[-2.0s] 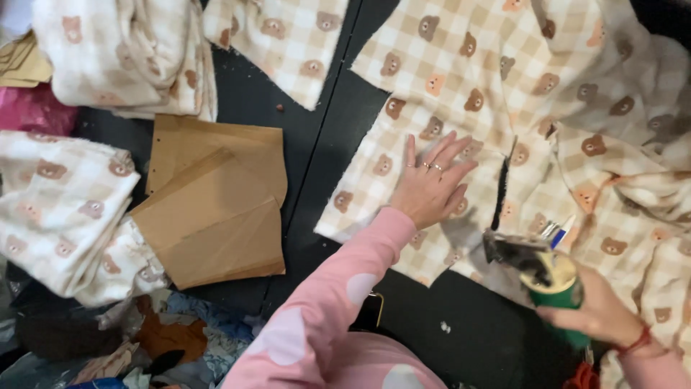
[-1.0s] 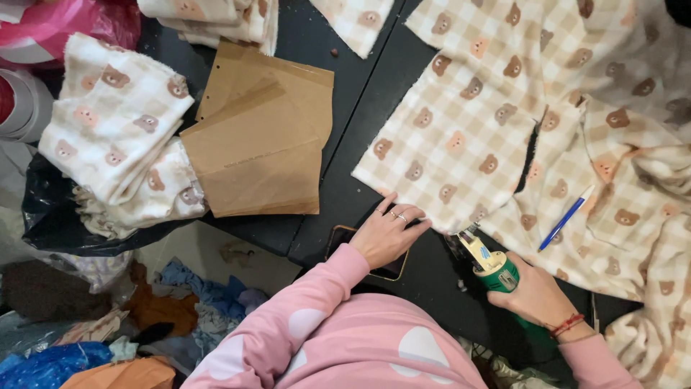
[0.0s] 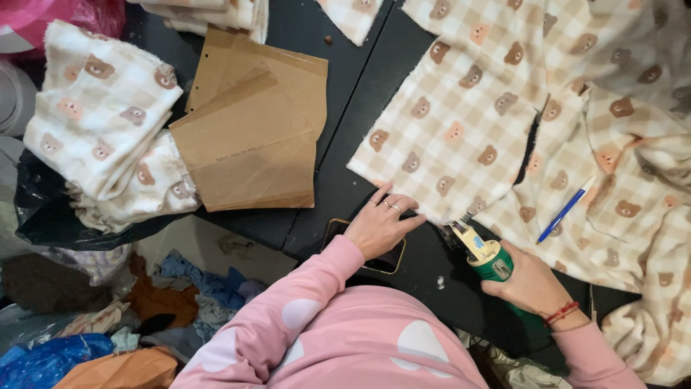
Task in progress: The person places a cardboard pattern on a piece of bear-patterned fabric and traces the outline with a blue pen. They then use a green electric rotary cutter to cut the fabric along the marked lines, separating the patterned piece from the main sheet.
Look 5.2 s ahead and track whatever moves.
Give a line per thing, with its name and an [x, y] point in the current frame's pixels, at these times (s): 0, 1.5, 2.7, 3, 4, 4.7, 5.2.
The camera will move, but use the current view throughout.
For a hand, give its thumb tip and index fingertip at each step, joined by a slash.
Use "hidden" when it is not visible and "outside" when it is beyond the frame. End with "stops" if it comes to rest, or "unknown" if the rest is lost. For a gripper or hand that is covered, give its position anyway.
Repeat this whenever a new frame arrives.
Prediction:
green electric rotary cutter: [491, 263] [469, 244] [462, 238] [465, 240] [472, 273] [457, 239] [447, 217]
narrow bear-patterned fabric strip: hidden hidden hidden hidden [418, 232] [415, 222] [408, 213]
left hand: [403, 227]/[421, 218] [400, 231]/[418, 222] [387, 222]/[407, 214] [389, 220]/[407, 214] [399, 251]/[413, 238] [400, 252]/[413, 240] [399, 253]/[411, 245]
right hand: [482, 284]/[492, 245] [465, 270]/[479, 232] [456, 261]/[468, 218] [460, 266]/[472, 226] [462, 294]/[480, 264] [448, 261]/[463, 227] [440, 241]/[457, 207]

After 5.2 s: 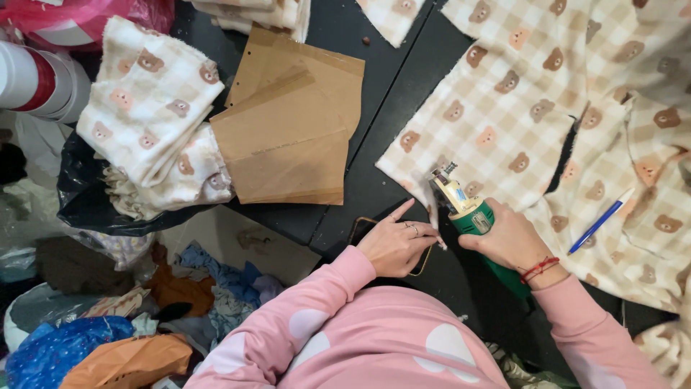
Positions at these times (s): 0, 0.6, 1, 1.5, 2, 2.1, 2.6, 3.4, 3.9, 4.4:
green electric rotary cutter: [471, 216] [455, 194] [442, 183] [454, 202] [408, 222] [400, 217] [398, 199] [401, 208] [391, 265] [440, 297]
large bear-patterned fabric sheet: [570, 130] [570, 130] [570, 130] [570, 130] [570, 130] [570, 130] [570, 130] [559, 125] [549, 117] [565, 123]
narrow bear-patterned fabric strip: [431, 211] [420, 201] [418, 198] [358, 139] [328, 143] [322, 142] [321, 139] [361, 170] stops
left hand: [420, 250]/[433, 243] [417, 255]/[432, 245] [419, 257]/[433, 250] [308, 148]/[310, 127] [387, 165]/[392, 154] [383, 162]/[390, 153] [374, 158]/[384, 154] [446, 116]/[476, 91] [444, 106]/[474, 79] [451, 97]/[476, 84]
right hand: [463, 240]/[481, 207] [449, 219]/[466, 189] [439, 207]/[457, 182] [440, 222]/[460, 192] [392, 213]/[410, 214] [387, 206]/[402, 209] [388, 185]/[401, 190] [387, 195]/[402, 200] [372, 269]/[399, 258] [418, 292]/[447, 283]

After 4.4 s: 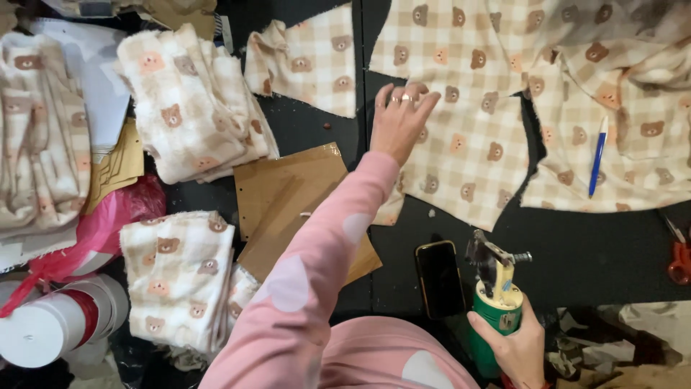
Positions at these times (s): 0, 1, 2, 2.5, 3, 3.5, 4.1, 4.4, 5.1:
green electric rotary cutter: [497, 308] [585, 325] [520, 313] [519, 311] [513, 306] [524, 306] stops
large bear-patterned fabric sheet: [529, 97] [553, 104] [569, 128] stops
left hand: [417, 119]/[435, 100] [483, 266]/[481, 231] [505, 375]/[482, 300] [503, 372]/[474, 305] [501, 367]/[472, 299] stops
right hand: [474, 313]/[496, 290] [558, 322]/[570, 307] [582, 357]/[568, 287] outside/[616, 278] outside/[641, 299] outside/[640, 298] [677, 361]/[628, 293] [673, 353]/[629, 290] [668, 336]/[633, 291]

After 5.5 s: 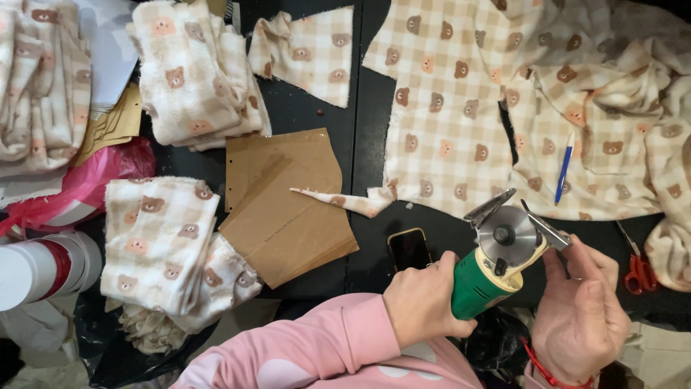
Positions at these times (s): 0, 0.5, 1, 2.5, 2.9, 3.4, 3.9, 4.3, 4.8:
green electric rotary cutter: [490, 270] [490, 270] [492, 269] [487, 266] [486, 266] [483, 259] [431, 286] [409, 254] [403, 241]
narrow bear-patterned fabric strip: [349, 202] [349, 202] [349, 202] [349, 202] [349, 202] [349, 202] [320, 196] [311, 183] [308, 178]
left hand: [472, 326]/[444, 270] [471, 324]/[445, 271] [472, 322]/[445, 270] [468, 320]/[442, 267] [467, 320]/[441, 265] [460, 319]/[447, 244] [377, 208]/[381, 196] [362, 196]/[378, 185] [370, 199]/[372, 192]
right hand: [599, 283]/[575, 249] [603, 281]/[579, 247] [596, 281]/[575, 248] [590, 274]/[569, 243] [587, 274]/[566, 243] [455, 275]/[454, 250] [417, 288]/[427, 276] [394, 257]/[414, 255] [388, 241]/[407, 240]

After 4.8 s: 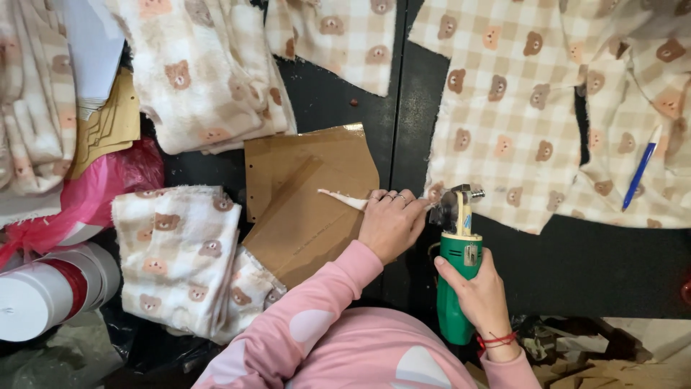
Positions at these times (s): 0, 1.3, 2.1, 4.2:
green electric rotary cutter: [459, 259] [473, 206] [491, 175] [682, 192]
narrow bear-patterned fabric strip: [354, 202] [425, 196] [441, 185] hidden
left hand: [422, 213]/[425, 205] [412, 214]/[413, 210] [408, 219]/[410, 213] [382, 308]/[388, 308]
right hand: [441, 260]/[464, 256] [454, 205]/[476, 202] [474, 171]/[492, 167] [659, 226]/[654, 200]

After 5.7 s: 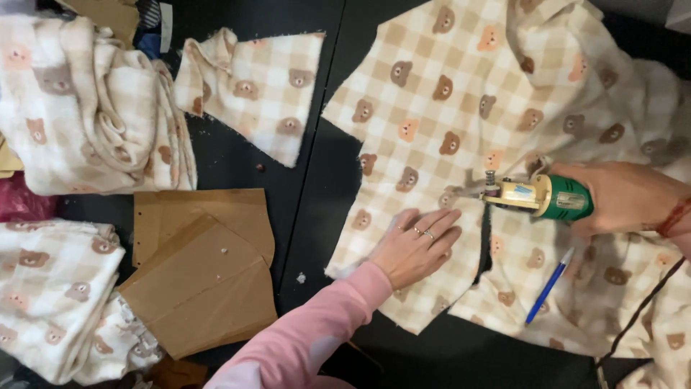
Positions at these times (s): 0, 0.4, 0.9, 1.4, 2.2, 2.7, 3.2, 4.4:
green electric rotary cutter: [546, 197] [526, 194] [509, 188] [486, 183] [447, 178] [422, 174] [380, 199] outside
cut bear-patterned fabric panel: hidden hidden hidden hidden [403, 259] [403, 259] [425, 283] [391, 354]
left hand: [446, 255]/[457, 235] [446, 254]/[459, 225] [445, 251]/[457, 222] [443, 251]/[455, 220] [443, 249]/[455, 219] [440, 248]/[454, 218] [455, 259]/[462, 239] outside
right hand: [582, 241]/[560, 197] [552, 226]/[522, 182] [531, 216]/[503, 170] [518, 214]/[480, 166] [478, 207]/[446, 157] [444, 205]/[430, 158] [404, 224]/[400, 190] outside

